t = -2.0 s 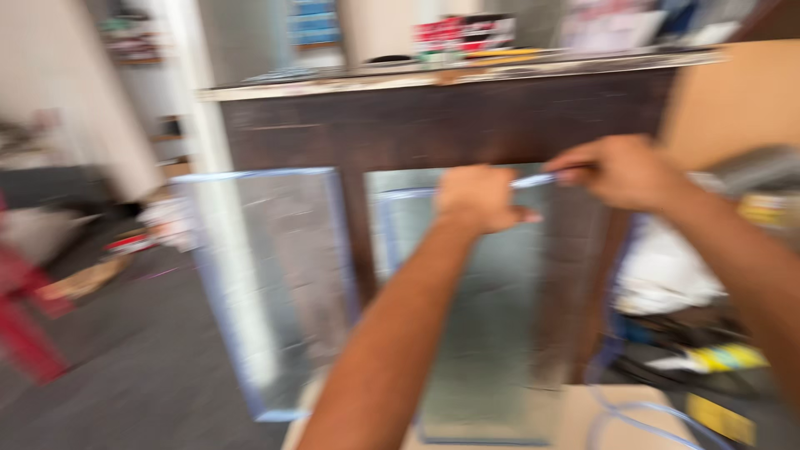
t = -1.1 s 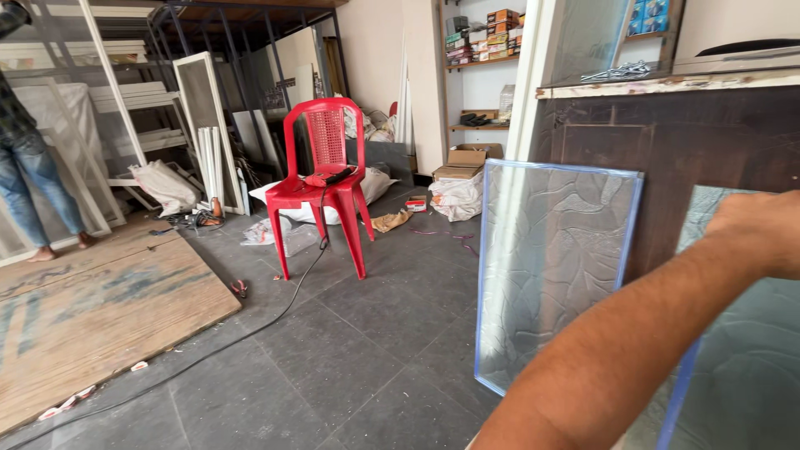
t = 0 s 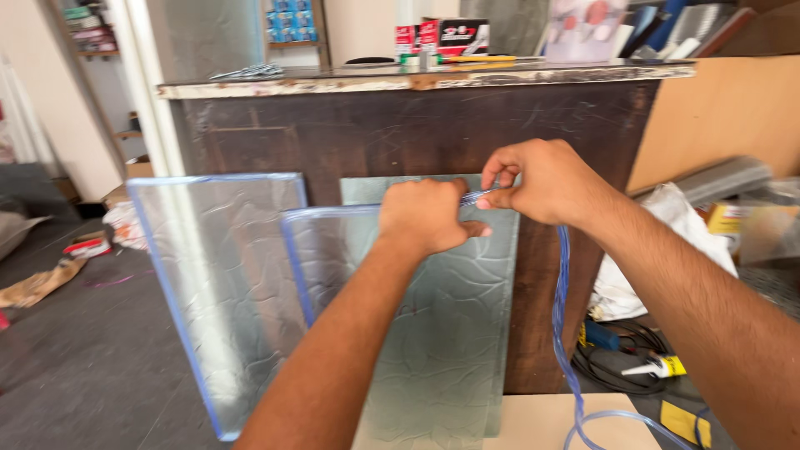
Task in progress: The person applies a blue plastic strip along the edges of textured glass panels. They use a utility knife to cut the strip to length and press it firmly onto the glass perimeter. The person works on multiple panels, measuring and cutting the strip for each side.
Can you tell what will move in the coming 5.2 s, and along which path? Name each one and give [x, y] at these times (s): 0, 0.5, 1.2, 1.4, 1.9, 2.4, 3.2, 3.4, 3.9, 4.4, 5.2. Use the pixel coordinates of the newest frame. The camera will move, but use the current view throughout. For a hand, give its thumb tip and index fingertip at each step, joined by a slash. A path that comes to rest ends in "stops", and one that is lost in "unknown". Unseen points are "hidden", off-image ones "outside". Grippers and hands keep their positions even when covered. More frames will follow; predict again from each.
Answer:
textured glass panel: [406, 344] [414, 340] [415, 342] [406, 332] [422, 323] [419, 329] [413, 340] [414, 339] [411, 344] [416, 344] [408, 351]
blue plastic edging strip: [475, 198] [491, 198] [513, 196] [510, 197] [516, 196] [519, 197] [524, 199] [526, 200] [524, 203] [527, 202] [534, 258]
dark utility knife blade: hidden hidden hidden outside outside outside [657, 392] [593, 254] [529, 210] [535, 206] [533, 203]
left hand: [490, 238]/[458, 210] [501, 237]/[450, 220] [526, 222]/[487, 205] [517, 219]/[490, 194] [503, 203]/[485, 181] unknown
right hand: [481, 209]/[489, 186] [514, 193]/[504, 184] [530, 190]/[514, 183] [529, 194]/[511, 180] [537, 219]/[537, 197] outside [672, 384]/[698, 387] [581, 283]/[584, 257] [511, 239]/[522, 223] [514, 236]/[522, 231] [530, 209]/[533, 201]

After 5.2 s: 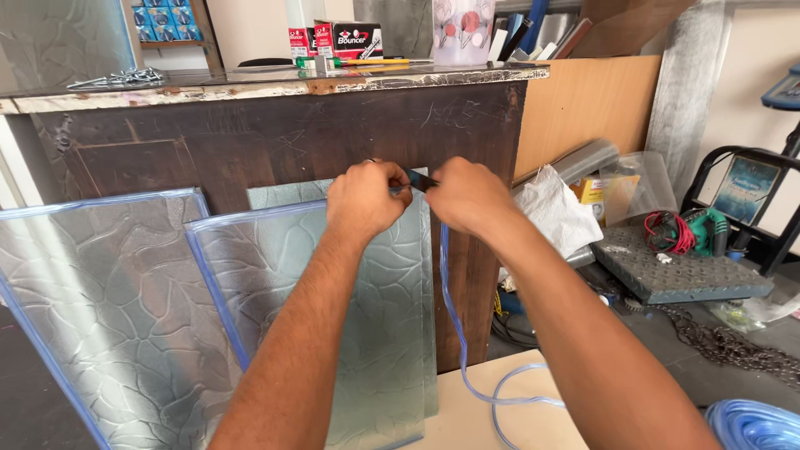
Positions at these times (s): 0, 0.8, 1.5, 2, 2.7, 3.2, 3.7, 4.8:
blue plastic edging strip: [442, 238] [420, 192] [435, 187] [433, 186] [439, 263] [431, 222] [426, 199] [416, 185]
dark utility knife blade: [422, 183] [427, 167] [413, 183] [412, 189] [402, 178] [399, 188] [402, 177] [432, 158]
right hand: [433, 194]/[435, 187] [432, 189]/[439, 205] [427, 213]/[434, 196] [424, 215]/[430, 201] [422, 194]/[425, 195] [434, 197]/[439, 197] [431, 178]/[431, 187] [429, 191]/[438, 198]

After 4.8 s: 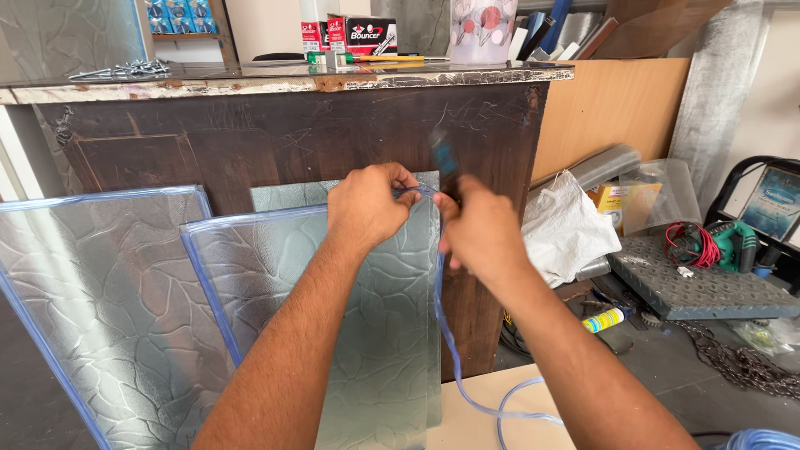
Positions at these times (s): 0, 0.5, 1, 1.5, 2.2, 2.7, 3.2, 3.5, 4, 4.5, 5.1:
textured glass panel: [335, 345] [338, 346] [331, 346] [333, 338] [337, 338] [322, 337] [343, 344] [351, 333] [328, 315] [329, 311] [331, 379]
blue plastic edging strip: [425, 190] [411, 191] [425, 193] [421, 190] [422, 200] [416, 204] [423, 236] [424, 252] [429, 258] [429, 241] [242, 312]
dark utility knife blade: [446, 165] [422, 180] [453, 158] [441, 171] [454, 205] [438, 189] [433, 202] [432, 240] [438, 252] [441, 236] [291, 314]
left hand: [418, 199]/[411, 190] [415, 197]/[410, 187] [414, 198]/[408, 188] [416, 217]/[410, 186] [413, 223]/[409, 179] [404, 225]/[401, 177] [416, 221]/[403, 183] [421, 221]/[404, 186] [361, 241]/[337, 194] [331, 243]/[299, 229] [229, 378]/[205, 386]
right hand: [438, 197]/[448, 205] [428, 201]/[431, 222] [458, 191]/[444, 195] [436, 196]/[434, 202] [443, 215]/[438, 210] [427, 205]/[424, 194] [426, 226]/[418, 219] [426, 259]/[417, 260] [430, 272]/[416, 269] [435, 258]/[426, 260] [331, 322]/[320, 308]

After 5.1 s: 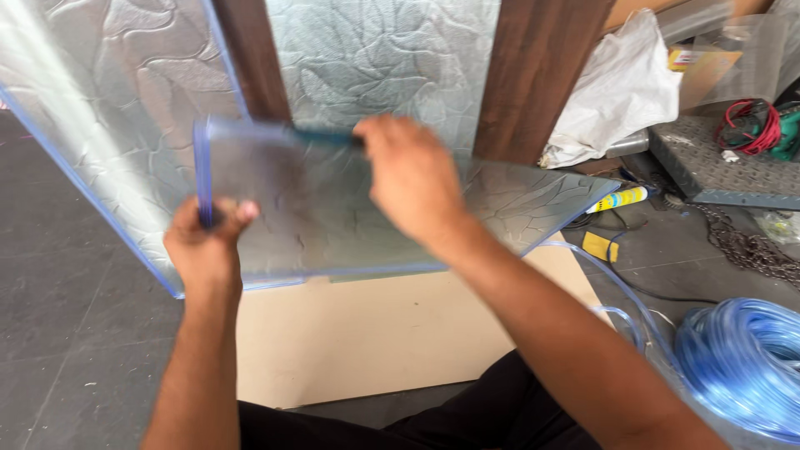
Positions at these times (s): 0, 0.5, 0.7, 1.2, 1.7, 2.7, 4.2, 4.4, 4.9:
textured glass panel: [369, 219] [383, 258] [388, 257] [394, 257] [403, 261] [390, 264] [384, 259] [383, 264] [389, 267]
blue plastic edging strip: [269, 130] [203, 235] [202, 245] [263, 240] [267, 241] [342, 203] [402, 199] [402, 195] [421, 203]
dark utility knife blade: [328, 138] [245, 230] [238, 240] [260, 210] [296, 237] [406, 167] [464, 174] [456, 166] [460, 193]
left hand: [258, 206]/[233, 211] [232, 276]/[219, 276] [233, 278]/[222, 270] [243, 268]/[231, 225] [250, 265]/[247, 223] [291, 266]/[278, 230] [359, 243]/[339, 202] [366, 246]/[348, 213] [400, 243]/[379, 219]
right hand: [375, 153]/[363, 134] [289, 232]/[281, 222] [281, 239]/[275, 230] [280, 225]/[285, 224] [296, 242]/[297, 229] [400, 181]/[409, 170] [462, 195]/[471, 187] [449, 180]/[459, 172] [455, 204]/[463, 196]

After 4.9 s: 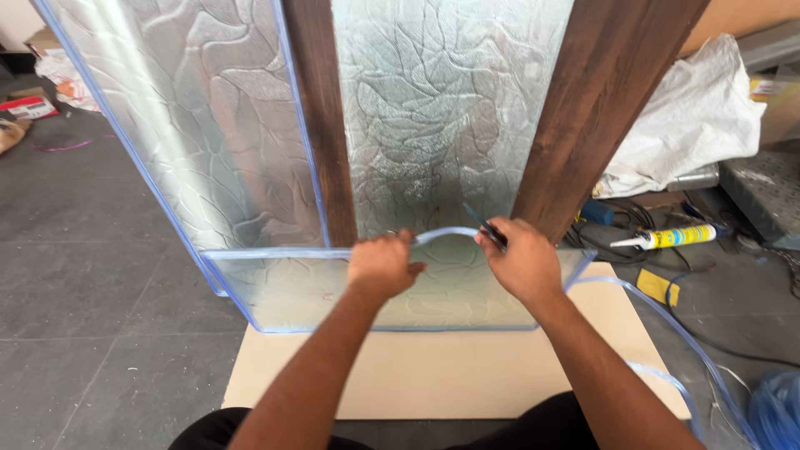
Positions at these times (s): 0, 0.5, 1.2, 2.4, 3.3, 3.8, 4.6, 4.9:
textured glass panel: [406, 294] [400, 289] [401, 289] [389, 271] [399, 280] [397, 281] [392, 278] [392, 277]
blue plastic edging strip: [444, 233] [427, 242] [407, 242] [490, 228] [533, 226] [543, 234] [555, 231] [573, 228]
dark utility knife blade: [485, 226] [481, 233] [490, 238] [535, 219] [583, 216] [584, 218] [584, 219] [589, 215]
left hand: [420, 270]/[401, 244] [382, 274]/[378, 237] [329, 270]/[313, 229] [469, 254]/[449, 233] [504, 258]/[488, 229] [513, 256]/[497, 239] [538, 253]/[519, 240] [556, 257]/[543, 234]
right hand: [479, 237]/[488, 230] [477, 243]/[486, 238] [476, 242]/[485, 238] [521, 230]/[528, 224] [569, 228]/[579, 219] [578, 229]/[585, 222] [583, 234]/[586, 225] [594, 228]/[593, 216]

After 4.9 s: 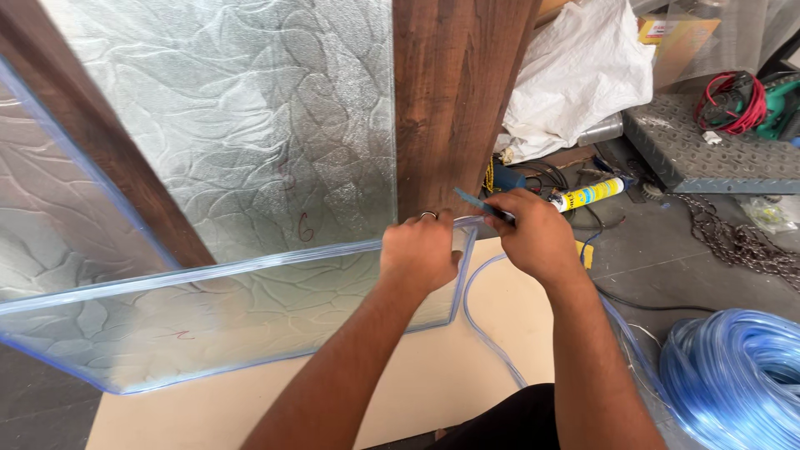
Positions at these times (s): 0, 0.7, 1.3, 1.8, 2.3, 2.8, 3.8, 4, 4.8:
textured glass panel: [250, 319] [256, 318] [260, 319] [263, 319] [267, 316] [262, 317] stops
blue plastic edging strip: [468, 221] [472, 223] [487, 220] [502, 223] [494, 221] [495, 226] [492, 226] [477, 226] [493, 223]
dark utility knife blade: [482, 205] [480, 206] [520, 188] [491, 232] [475, 227] [472, 223] [474, 226] [493, 222] [471, 213]
left hand: [454, 258]/[438, 232] [461, 255]/[443, 223] [464, 229]/[459, 219] stops
right hand: [489, 221]/[487, 205] [491, 223]/[484, 212] [507, 209]/[512, 197] [499, 252]/[505, 234] [480, 259]/[483, 257] [476, 252]/[482, 256] [478, 250]/[483, 252] [491, 246]/[495, 242] [477, 245]/[481, 243]

